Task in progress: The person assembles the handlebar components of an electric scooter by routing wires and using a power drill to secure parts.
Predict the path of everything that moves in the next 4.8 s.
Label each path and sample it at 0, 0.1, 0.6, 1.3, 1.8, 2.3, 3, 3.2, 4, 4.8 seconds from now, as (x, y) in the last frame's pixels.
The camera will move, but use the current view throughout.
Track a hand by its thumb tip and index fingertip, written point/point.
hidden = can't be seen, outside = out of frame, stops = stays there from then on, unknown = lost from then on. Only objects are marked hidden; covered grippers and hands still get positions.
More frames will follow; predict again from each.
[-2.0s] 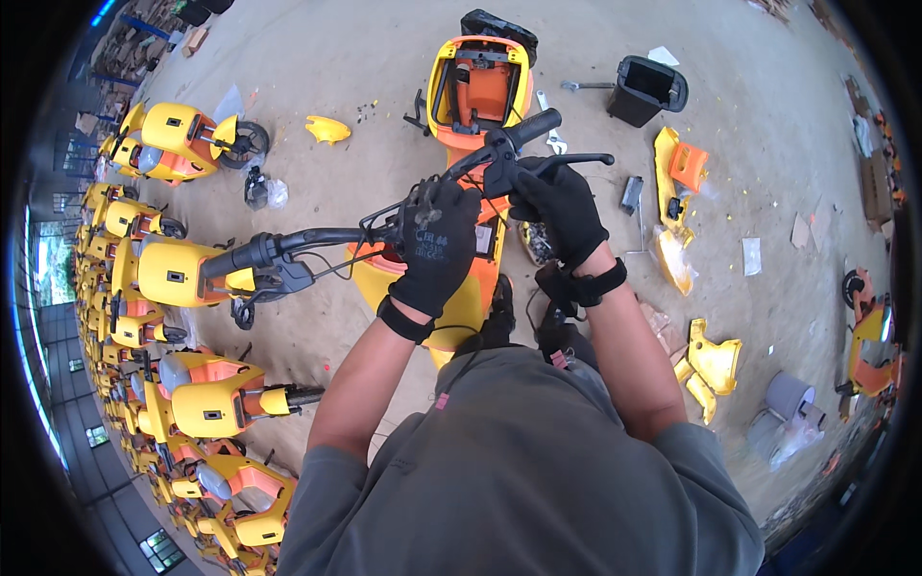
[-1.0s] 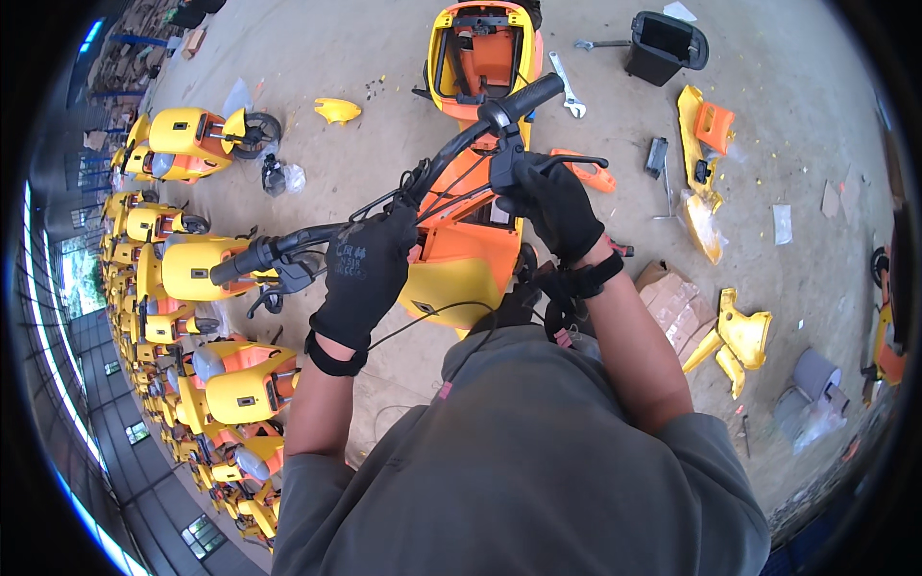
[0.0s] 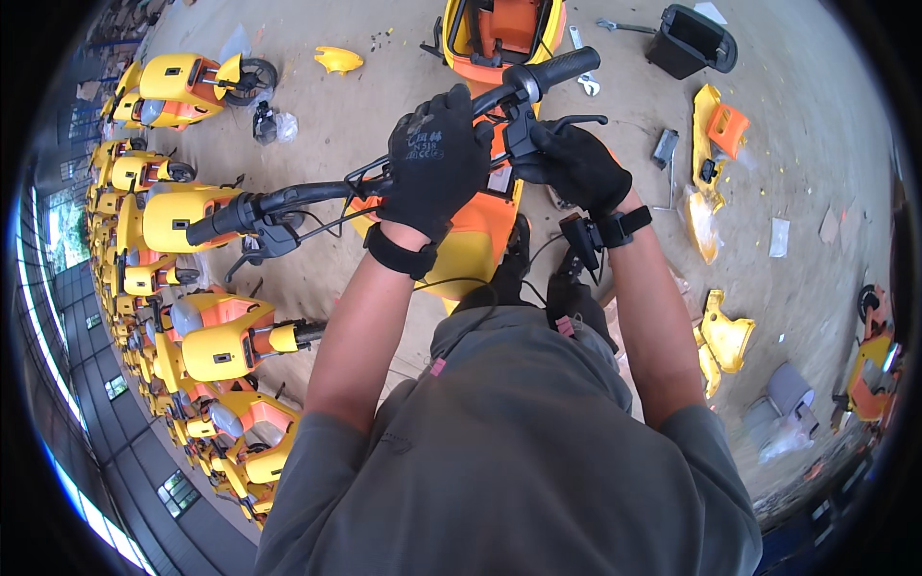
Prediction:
left hand: (478, 128)/(464, 97) (487, 127)/(474, 106) (501, 121)/(483, 104) (535, 145)/(486, 87) (534, 158)/(489, 91) (527, 158)/(489, 89) (519, 139)/(487, 85) (530, 145)/(492, 88) (522, 168)/(490, 105) (517, 156)/(484, 100)
right hand: (541, 126)/(519, 136) (545, 129)/(524, 142) (549, 124)/(526, 136) (545, 151)/(533, 128) (555, 133)/(534, 133) (549, 116)/(528, 126) (549, 104)/(530, 123) (550, 108)/(530, 124) (552, 134)/(533, 123) (545, 121)/(527, 117)

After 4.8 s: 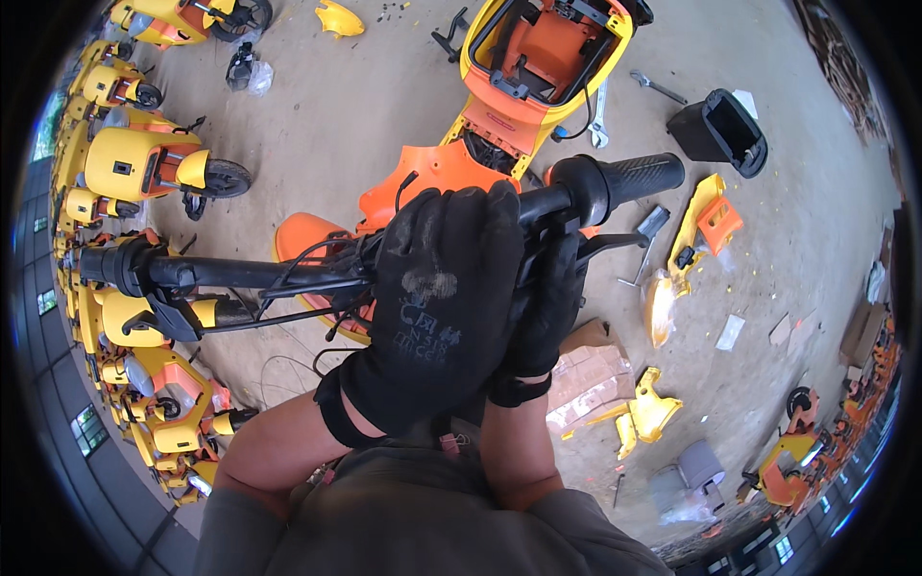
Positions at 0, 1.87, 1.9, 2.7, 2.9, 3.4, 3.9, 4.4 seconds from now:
black brake lever assembly: (555, 252) (528, 207) (529, 206) (489, 184) (480, 168) (463, 159) (467, 163) (470, 161)
black scooter handlebar: (350, 275) (337, 233) (338, 230) (302, 234) (302, 223) (297, 223) (304, 229) (312, 226)
left hand: (519, 277)/(506, 189) (489, 232)/(487, 153) (491, 232)/(488, 151) (455, 207)/(457, 126) (449, 204)/(440, 121) (425, 186)/(425, 113) (444, 201)/(432, 113) (442, 195)/(432, 113)
right hand: (572, 233)/(546, 210) (604, 263)/(644, 225) (602, 257)/(644, 218) (573, 388)/(570, 395) (572, 369)/(566, 376) (567, 385)/(560, 389) (563, 380)/(557, 383) (555, 388)/(551, 391)

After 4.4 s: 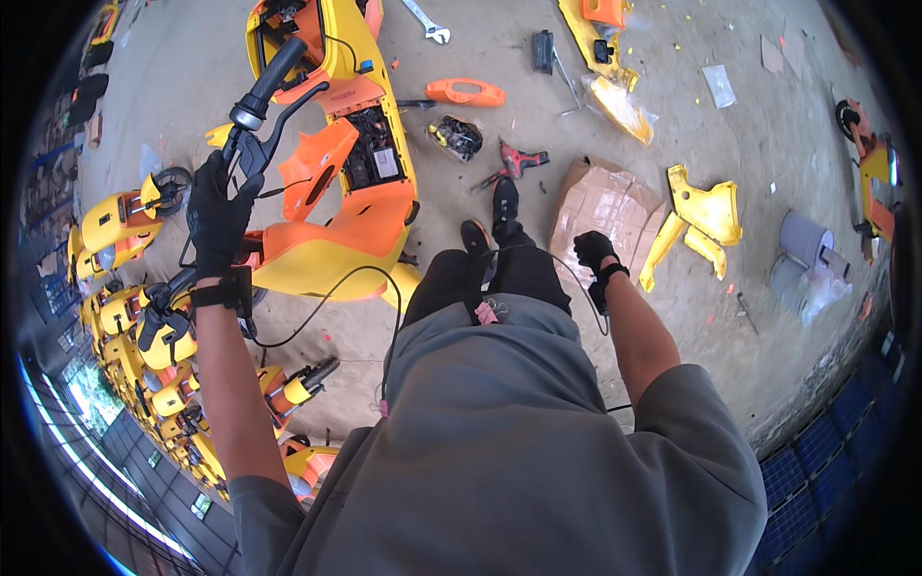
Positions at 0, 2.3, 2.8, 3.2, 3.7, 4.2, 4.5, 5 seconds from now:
black brake lever assembly: (255, 153) hidden hidden hidden (265, 162) (284, 144) (281, 156) (290, 173)
black scooter handlebar: (210, 242) hidden hidden hidden (219, 257) (230, 240) (228, 248) (241, 247)
small silver bolt: hidden hidden hidden hidden hidden (483, 53) outside outside
right hand: (572, 244)/(572, 250) (525, 205)/(523, 201) (523, 210)/(523, 204) (527, 204)/(530, 201) (562, 200)/(564, 190) (487, 58)/(487, 49) outside outside

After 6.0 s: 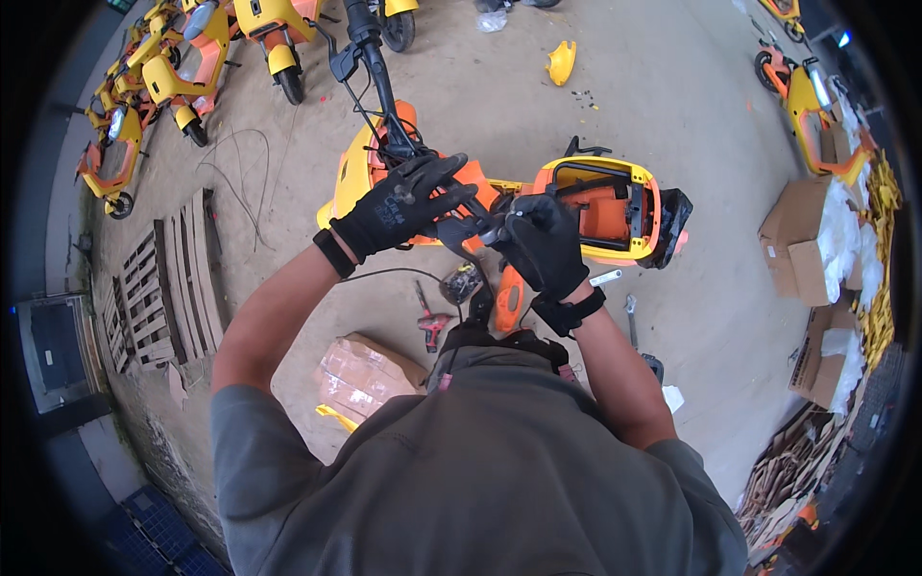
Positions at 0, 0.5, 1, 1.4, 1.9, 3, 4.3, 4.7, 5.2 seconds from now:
black brake lever assembly: (455, 232) (456, 233) (460, 236) (457, 234) (444, 238) (454, 241) (464, 245) stops
small silver bolt: (516, 215) (515, 214) (516, 215) (520, 225) hidden hidden (552, 200) (500, 193) (497, 205)
left hand: (438, 220)/(474, 190) (427, 231)/(419, 210) (445, 252)/(446, 241) (456, 234)/(469, 230) (439, 228)/(464, 222) (472, 261)/(469, 233) (457, 239)/(476, 222) (445, 238)/(470, 226) (448, 242)/(469, 230)
right hand: (514, 221)/(517, 211) (513, 223)/(517, 212) (512, 224)/(515, 215) (516, 234)/(518, 224) (458, 253)/(452, 242) (459, 247)/(462, 239) (551, 213)/(545, 193) (505, 195)/(503, 190) (497, 191)/(497, 192)

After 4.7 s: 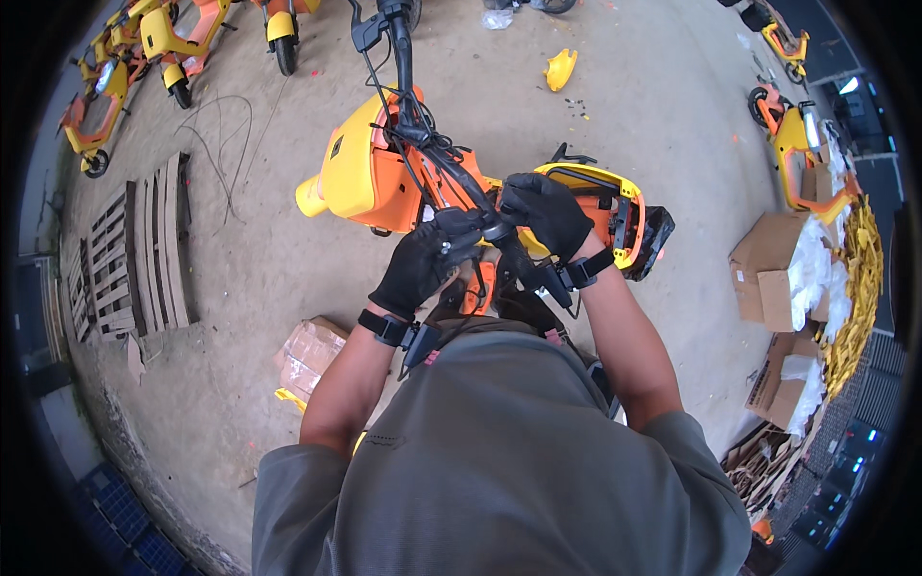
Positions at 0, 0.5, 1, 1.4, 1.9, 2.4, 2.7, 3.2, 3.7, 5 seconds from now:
right hand: (509, 191)/(505, 186) (499, 187)/(497, 188) (499, 192)/(493, 199) (503, 196)/(501, 204) (512, 202)/(504, 208) (511, 204)/(501, 202) (508, 212)/(499, 208) (509, 206)/(503, 208) (506, 208)/(498, 204) (461, 251)/(456, 232)

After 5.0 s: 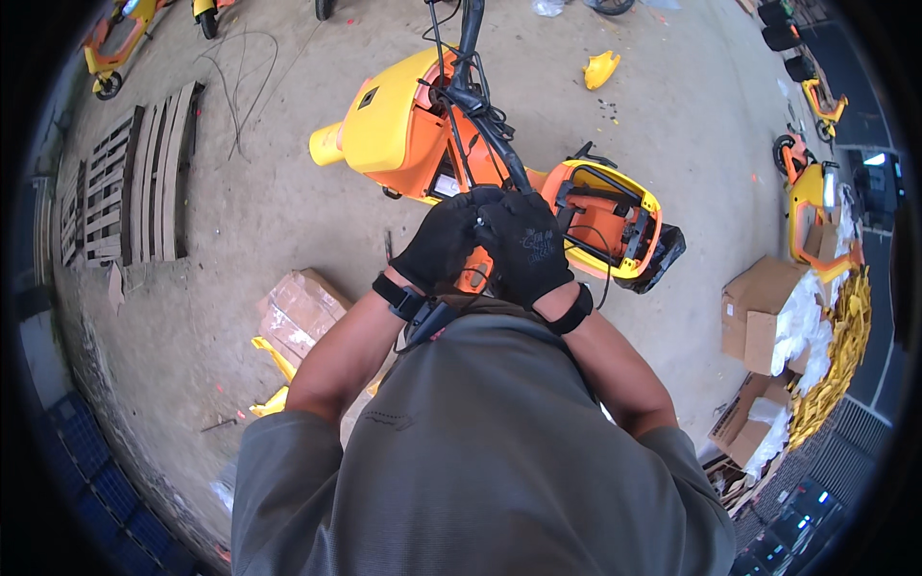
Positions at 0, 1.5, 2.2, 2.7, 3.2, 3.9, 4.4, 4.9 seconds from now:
black brake lever assembly: (483, 216) (456, 215) (458, 222) (473, 215) stops
black scooter handlebar: (468, 101) (436, 108) (437, 123) (453, 120) stops
left hand: (492, 211)/(509, 196) (458, 229)/(464, 230) (477, 233)/(468, 231) (495, 223)/(481, 217) (496, 223)/(484, 214) stops
right hand: (486, 231)/(486, 210) (523, 206)/(513, 194) (528, 211)/(522, 198) (528, 214)/(526, 198) (530, 216)/(527, 199) (526, 217)/(521, 199) stops

